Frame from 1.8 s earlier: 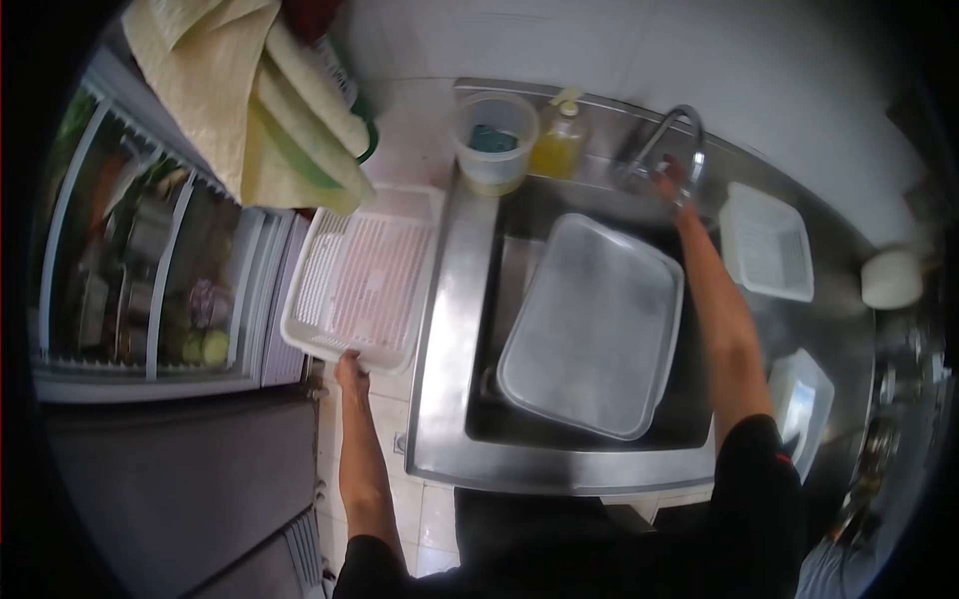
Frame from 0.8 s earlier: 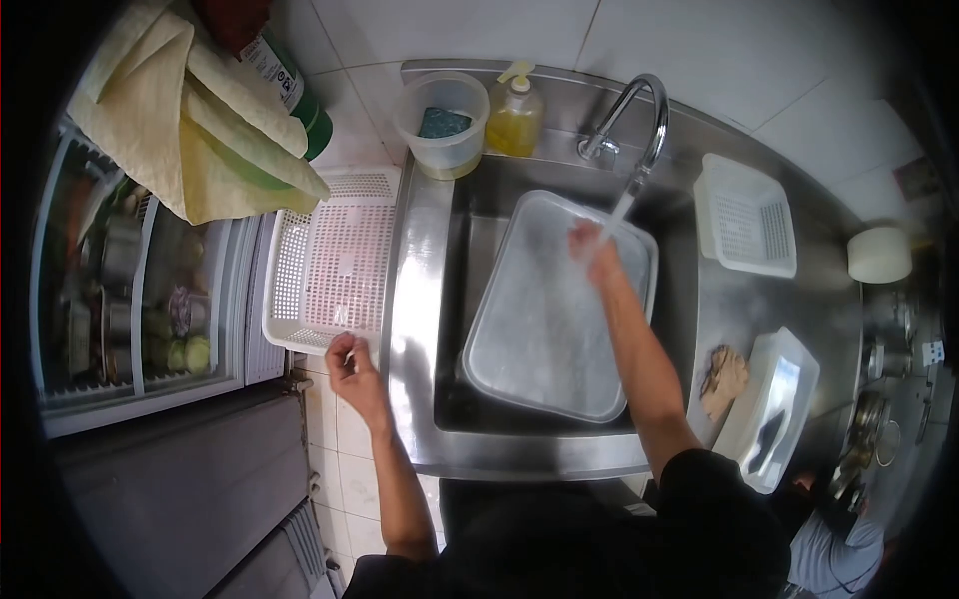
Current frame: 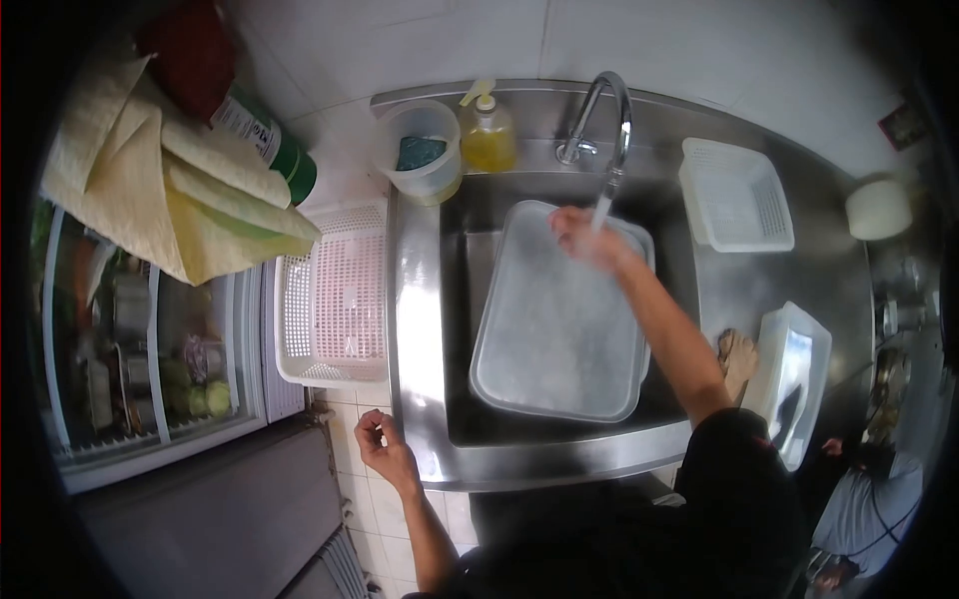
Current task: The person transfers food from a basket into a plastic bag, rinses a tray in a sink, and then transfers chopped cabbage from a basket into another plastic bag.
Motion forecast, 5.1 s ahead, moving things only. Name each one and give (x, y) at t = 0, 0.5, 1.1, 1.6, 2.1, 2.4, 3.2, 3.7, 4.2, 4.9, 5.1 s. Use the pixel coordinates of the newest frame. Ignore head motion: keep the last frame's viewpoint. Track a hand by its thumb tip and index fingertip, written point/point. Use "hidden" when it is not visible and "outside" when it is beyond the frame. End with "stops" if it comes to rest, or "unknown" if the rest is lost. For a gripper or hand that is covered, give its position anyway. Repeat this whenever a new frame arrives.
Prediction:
left hand: (384, 419)/(381, 417) (403, 426)/(402, 427) (446, 431)/(450, 430) (558, 451)/(548, 456) (623, 531)/(617, 525) (657, 534)/(648, 528) (629, 505)/(620, 500) (677, 461)/(666, 460) (743, 452)/(734, 450) (796, 423)/(794, 416) (799, 427)/(800, 419)
right hand: (561, 210)/(560, 227) (597, 160)/(590, 172) (607, 126)/(592, 126) (627, 507)/(623, 510) (549, 528)/(553, 525) (564, 538)/(558, 539) (571, 529)/(567, 530) (703, 522)/(696, 526) (775, 420)/(770, 411) (799, 417)/(791, 418) (799, 418)/(796, 423)

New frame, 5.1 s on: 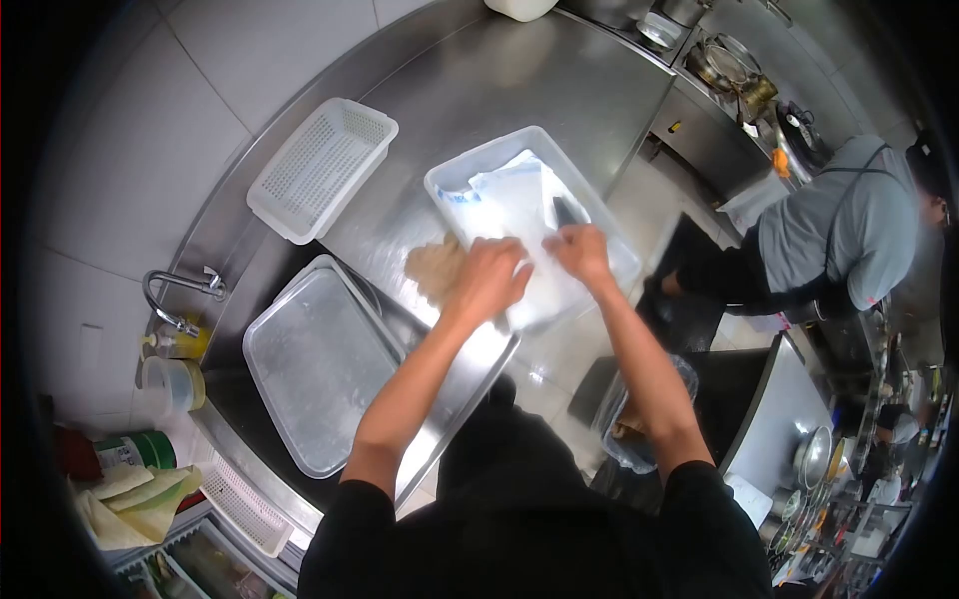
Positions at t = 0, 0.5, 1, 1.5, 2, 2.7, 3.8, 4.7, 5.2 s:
translucent plastic bag: (517, 240) (529, 253) (530, 249) (676, 207) (740, 450) outside outside outside outside
left hand: (528, 265)/(522, 255) (497, 225)/(491, 224) (530, 259)/(540, 235) (528, 265)/(541, 233) (573, 257)/(581, 243) outside outside outside outside
right hand: (546, 244)/(559, 246) (550, 232)/(568, 241) (558, 205)/(560, 211) (754, 172)/(729, 171) (753, 593)/(760, 589) outside outside outside outside

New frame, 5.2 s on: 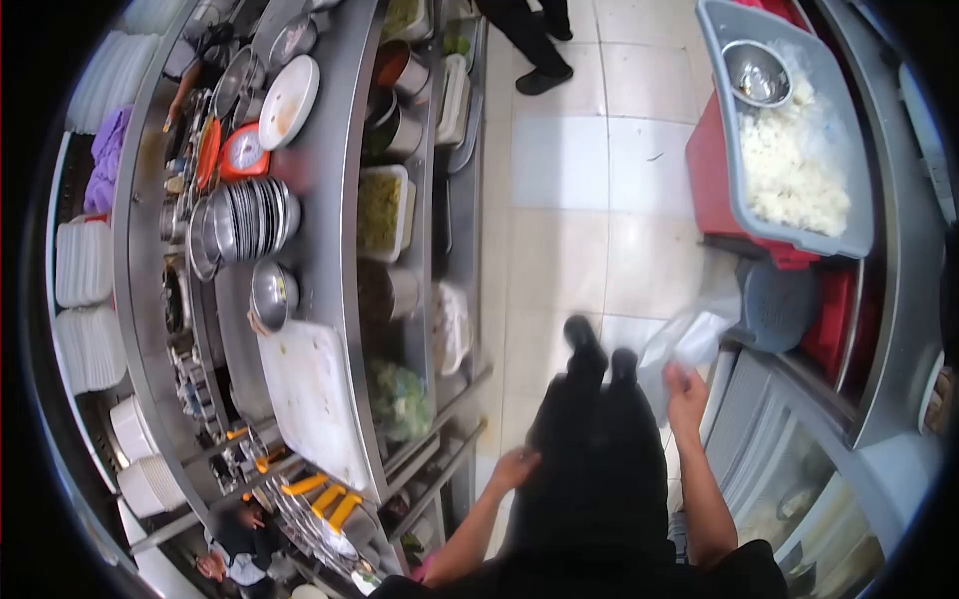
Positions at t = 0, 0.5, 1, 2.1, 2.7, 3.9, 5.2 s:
translucent plastic bag: (686, 344) (667, 251) (547, 62) (504, 39) (531, 33) hidden hidden
white perforated basket of chopped cabbage: (405, 18) (405, 18) (405, 18) (430, 31) (459, 40) (480, 579) outside
left hand: (538, 456)/(532, 450) (479, 328)/(481, 332) (478, 164)/(482, 173) (416, 60)/(419, 61) (440, 88)/(437, 87) outside outside
right hand: (673, 366)/(671, 361) (625, 240)/(626, 251) (501, 39)/(526, 53) (455, 17)/(472, 35) (491, 2)/(498, 10) (465, 541)/(477, 532) outside

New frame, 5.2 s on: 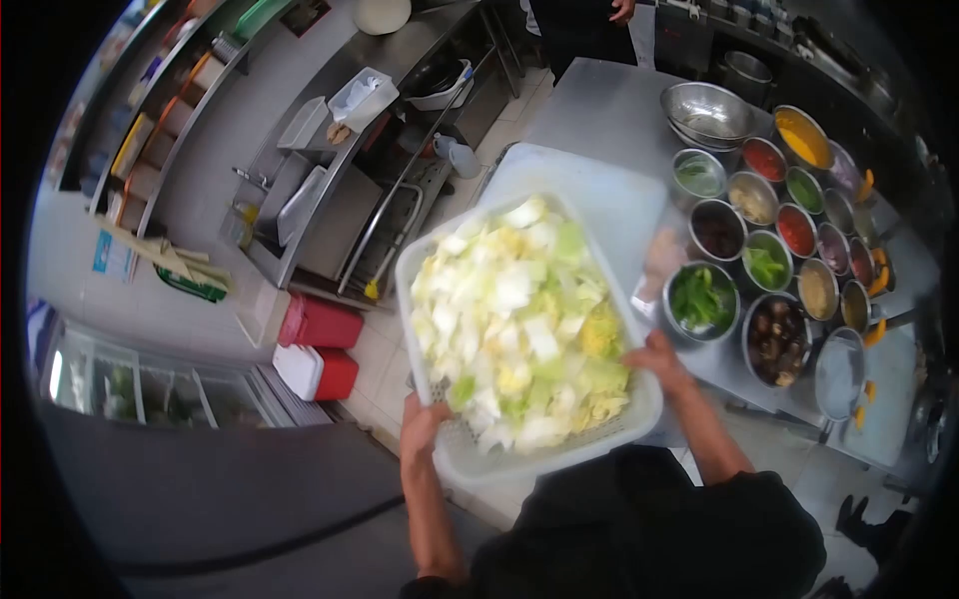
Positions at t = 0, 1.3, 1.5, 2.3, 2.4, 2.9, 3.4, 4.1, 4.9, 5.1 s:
translucent plastic bag: hidden (475, 374) (468, 404) (461, 408) (449, 402) (418, 366) (404, 325) (382, 303) (388, 304) (374, 301)
white perforated basket of chopped cabbage: (521, 332) (529, 218) stops
left hand: (447, 409)/(455, 382) (461, 209)/(478, 206) (466, 201)/(478, 195) (429, 342)/(439, 343) (429, 344)/(438, 347) (394, 311)/(403, 305) (384, 258)/(389, 266) (344, 256)/(370, 249) (357, 254)/(348, 265) (334, 243)/(338, 248)
right hand: (624, 357)/(623, 328) (477, 426)/(467, 424) (458, 441)/(457, 438) (454, 441)/(479, 476) (452, 439)/(476, 482) (496, 415)/(489, 416) (453, 381)/(450, 387) (447, 381)/(441, 364) (405, 307)/(412, 313) (399, 305)/(406, 311)

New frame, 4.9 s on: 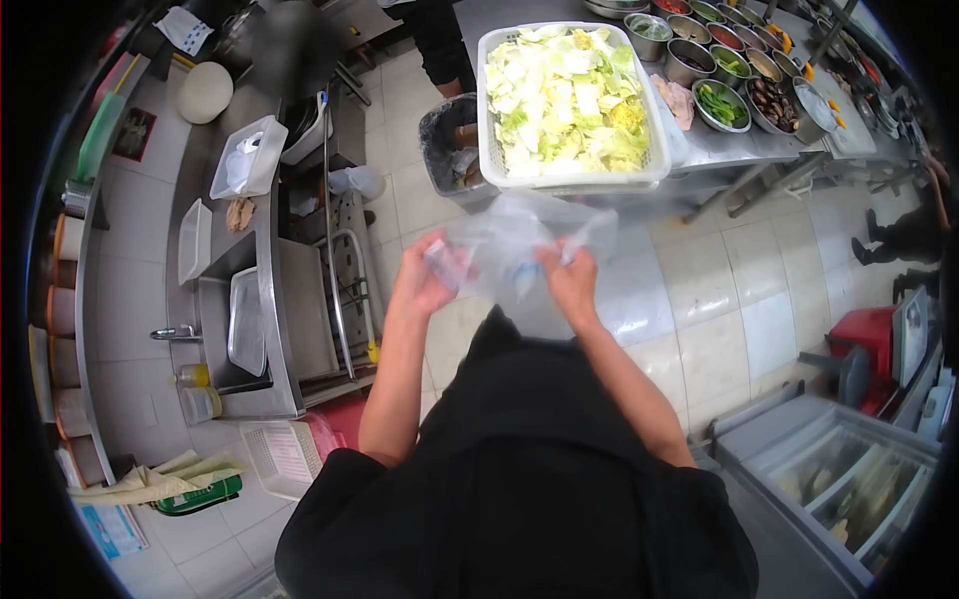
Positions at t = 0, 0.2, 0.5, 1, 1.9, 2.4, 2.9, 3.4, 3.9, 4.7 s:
translucent plastic bag: (524, 258) (510, 263) (492, 270) (495, 261) (467, 216) (476, 193) (496, 175) (520, 168) (529, 156) (510, 90)
white perforated basket of chopped cabbage: (569, 105) (569, 105) (569, 105) (569, 105) (569, 105) (569, 105) (565, 108) (568, 115) (570, 109) (547, 41)
left hand: (437, 230)/(441, 246) (402, 231)/(420, 227) (399, 247)/(404, 169) (377, 187)/(351, 172) (430, 234)/(436, 177) (434, 132)/(457, 126) (456, 66)/(474, 104) (479, 73)/(497, 77) (498, 45)/(496, 58) outside/(451, 7)
right hand: (540, 249)/(547, 253) (531, 253)/(540, 257) (534, 269)/(540, 274) (645, 266)/(618, 227) (484, 270)/(527, 214) (589, 190)/(603, 194) (633, 161)/(616, 196) (640, 151)/(662, 172) (653, 158)/(660, 158) (678, 104)/(661, 105)

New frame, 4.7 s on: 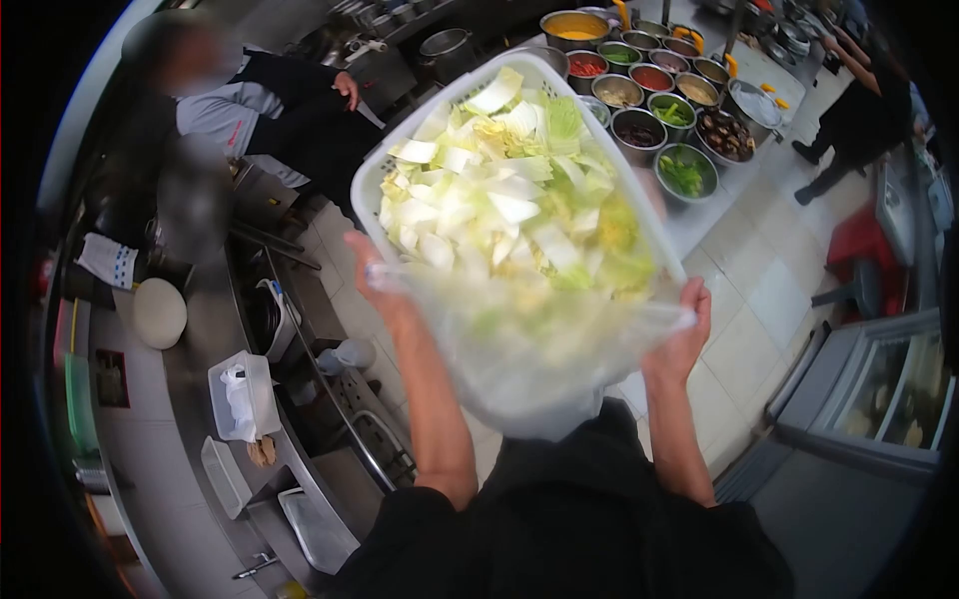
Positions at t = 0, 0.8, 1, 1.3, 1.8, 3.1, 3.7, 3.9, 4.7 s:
translucent plastic bag: (536, 359) (432, 420) (429, 437) (421, 449) (415, 462) (370, 499) (374, 477) (376, 470) (330, 461)
white perforated basket of chopped cabbage: (517, 225) (365, 260) (352, 288) (346, 309) (326, 320) (276, 381) (260, 349) (245, 332) (186, 296)
left hand: (348, 234)/(396, 232) (246, 403)/(276, 360) (253, 436)/(275, 392) (253, 457)/(272, 407) (261, 490)/(267, 435) (251, 534)/(240, 474) (235, 517)/(225, 451) (232, 507)/(226, 447) (180, 508)/(154, 438)
right hand: (699, 283)/(680, 286) (571, 256)/(552, 250) (555, 271)/(544, 274) (541, 284)/(533, 288) (535, 274)/(523, 285) (438, 281)/(401, 291) (438, 251)/(410, 257) (435, 247)/(414, 259) (399, 149)/(381, 159)

